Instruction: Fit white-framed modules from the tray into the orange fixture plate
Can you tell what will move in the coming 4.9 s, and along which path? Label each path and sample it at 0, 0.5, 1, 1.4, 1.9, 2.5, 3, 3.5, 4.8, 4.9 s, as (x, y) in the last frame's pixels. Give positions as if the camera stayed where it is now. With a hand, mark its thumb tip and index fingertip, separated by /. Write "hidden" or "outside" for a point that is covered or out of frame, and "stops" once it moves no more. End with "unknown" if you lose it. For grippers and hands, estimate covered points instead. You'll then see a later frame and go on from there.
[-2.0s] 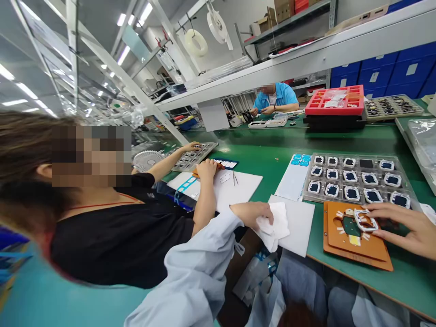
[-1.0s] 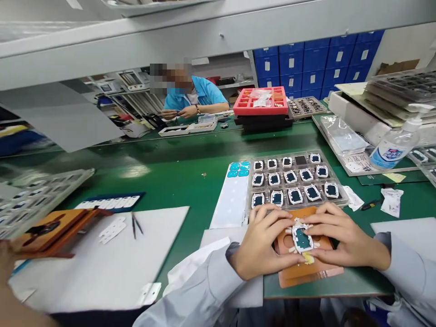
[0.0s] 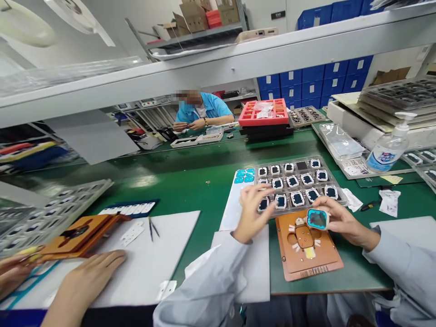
white-framed module: (317, 219) (325, 205) (328, 208) stops
white backing sheet with blue films: (236, 198) (236, 198) (247, 199) (243, 203) (240, 203) (240, 203) (236, 201) stops
teal adhesive film: (317, 218) (325, 204) (327, 207) (327, 208) stops
teal adhesive film: hidden hidden hidden hidden hidden hidden (263, 182) (305, 240) stops
left hand: (275, 201)/(275, 191) (249, 191)/(245, 184) (252, 178)/(245, 174) (247, 184)/(242, 181) (245, 187)/(239, 184) (249, 189)/(242, 186) (261, 181)/(263, 180) (298, 235)/(302, 247) (303, 238)/(313, 240) (301, 234)/(312, 237)
right hand: (326, 226)/(313, 207) (332, 205)/(318, 200) (335, 206)/(320, 199) (338, 210)/(320, 200) (338, 211)/(321, 203) stops

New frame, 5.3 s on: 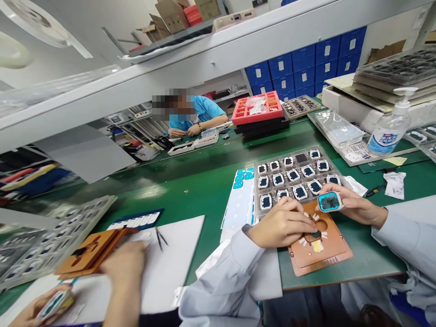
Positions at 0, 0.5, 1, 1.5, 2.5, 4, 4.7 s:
white-framed module: (328, 202) (331, 201) (306, 153) (304, 155) (300, 157) stops
white-framed module: (288, 161) (288, 161) (288, 161) (288, 161) (314, 209) (308, 229) (309, 229)
left hand: (308, 229)/(316, 232) (299, 229)/(312, 237) (316, 258)/(314, 237) (316, 253)/(317, 237) (307, 246)/(312, 237) (320, 250)/(301, 222) (317, 245)/(304, 220)
right hand: (341, 203)/(321, 195) (342, 202)/(322, 194) (302, 161)/(301, 152) (289, 168)/(288, 167) (318, 221)/(320, 220) (318, 245)/(313, 227) (316, 241)/(310, 223)

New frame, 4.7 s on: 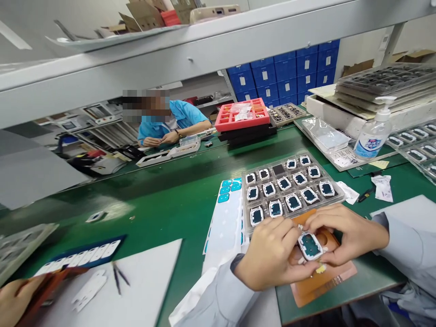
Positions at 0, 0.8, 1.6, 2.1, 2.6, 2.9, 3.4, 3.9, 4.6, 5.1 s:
white-framed module: (310, 246) (321, 243) (329, 245) (324, 242) (319, 228) (326, 220) (327, 223) (329, 225) (327, 231) (326, 231)
white backing sheet with blue films: (225, 219) (225, 219) (225, 219) (225, 219) (225, 219) (225, 219) (231, 211) (233, 212) stops
teal adhesive film: (310, 246) (320, 243) (330, 245) (324, 241) (320, 228) (327, 219) (328, 222) (330, 224) (328, 229) (327, 230)
left hand: (321, 264)/(303, 235) (324, 260)/(324, 222) (326, 263)/(318, 232) (329, 267)/(320, 228) (299, 221)/(293, 206) (226, 190)/(218, 186) (226, 192)/(219, 187) (228, 194)/(219, 188) (234, 198)/(222, 194) (232, 200)/(224, 196)
right hand: (320, 259)/(310, 239) (333, 256)/(314, 220) (320, 234)/(308, 228) (322, 239)/(309, 216) (329, 225)/(321, 215) (334, 215)/(327, 206) (336, 218)/(329, 209) (337, 217)/(331, 207) (338, 224)/(334, 219) (338, 225)/(330, 217)

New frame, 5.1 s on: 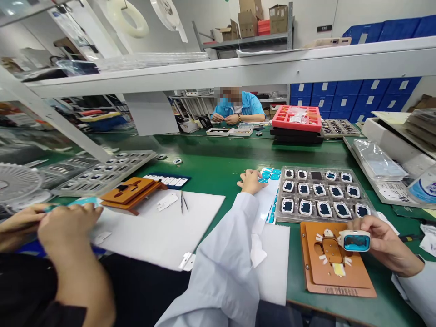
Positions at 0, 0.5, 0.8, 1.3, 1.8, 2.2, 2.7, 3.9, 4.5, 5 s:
white-framed module: (356, 242) (355, 240) (356, 225) (356, 229) (339, 193) hidden hidden (318, 175) stops
white-framed module: (302, 174) (302, 174) (302, 174) (302, 174) (302, 174) (302, 174) (308, 170) (344, 235) (342, 238) (335, 247)
teal adhesive film: (356, 242) (355, 240) (355, 225) (355, 229) hidden hidden hidden hidden hidden hidden
teal adhesive film: hidden (275, 174) (290, 193) (334, 250) (336, 252) (335, 256) (335, 256) (335, 256) (335, 256) (334, 249)
left hand: (267, 185)/(262, 180) (272, 179)/(275, 174) (318, 221)/(322, 223) (319, 248)/(335, 259) (330, 265)/(331, 261) (331, 265)/(330, 256) (332, 270)/(332, 257) (334, 272)/(337, 258) (335, 272)/(338, 259) (342, 271)/(325, 234)
right hand: (371, 241)/(363, 233) (369, 240)/(360, 229) (369, 225)/(360, 213) (371, 230)/(363, 224) (335, 199)/(334, 196) (313, 176)/(312, 178) (307, 173)/(305, 173) (357, 257)/(351, 239) (349, 253)/(343, 233) (342, 264)/(337, 242)

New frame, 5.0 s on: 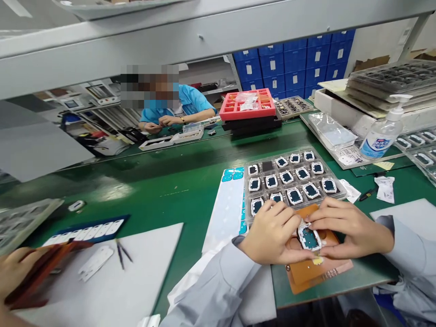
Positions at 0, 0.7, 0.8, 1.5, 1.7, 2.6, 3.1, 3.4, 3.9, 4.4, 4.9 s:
white-framed module: (309, 238) (308, 240) (308, 239) (316, 237) (312, 231) (314, 230) (343, 215) (340, 210) (342, 213) (341, 216) (339, 219)
white backing sheet with blue films: (225, 206) (225, 206) (225, 206) (225, 206) (225, 206) (225, 206) (225, 206) (225, 206) (235, 200) (227, 207) (225, 209)
teal adhesive film: (309, 239) (308, 240) (308, 239) (310, 237) (308, 231) (313, 229) (341, 213) (339, 208) (342, 211) (341, 215) (339, 217)
left hand: (320, 261)/(298, 227) (318, 263)/(297, 235) (317, 266)/(297, 235) (335, 264)/(319, 227) (330, 249)/(314, 218) (332, 260)/(318, 210) (237, 172)/(238, 170) (236, 179)/(228, 175) (243, 183)/(226, 175) (234, 184)/(233, 170) (239, 183)/(238, 170)
right hand: (318, 254)/(310, 232) (317, 256)/(310, 236) (317, 257)/(311, 238) (322, 246)/(317, 226) (320, 245)/(314, 225) (328, 250)/(312, 212) (358, 205)/(322, 208) (350, 200)/(320, 205) (358, 205)/(323, 205) (357, 210)/(322, 208) (355, 213)/(320, 210)

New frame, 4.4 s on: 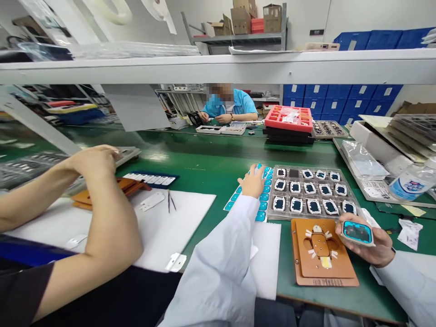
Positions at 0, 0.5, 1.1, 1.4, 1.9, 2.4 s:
teal adhesive film: hidden (255, 169) (299, 193) (324, 241) stops
left hand: (263, 180)/(265, 168) (267, 180)/(269, 170) (296, 191)/(293, 190) (318, 238)/(320, 248) (325, 259)/(329, 258) (296, 193)/(296, 194)
right hand: (375, 231)/(340, 222) (373, 232)/(338, 222) (379, 224)/(347, 219) stops

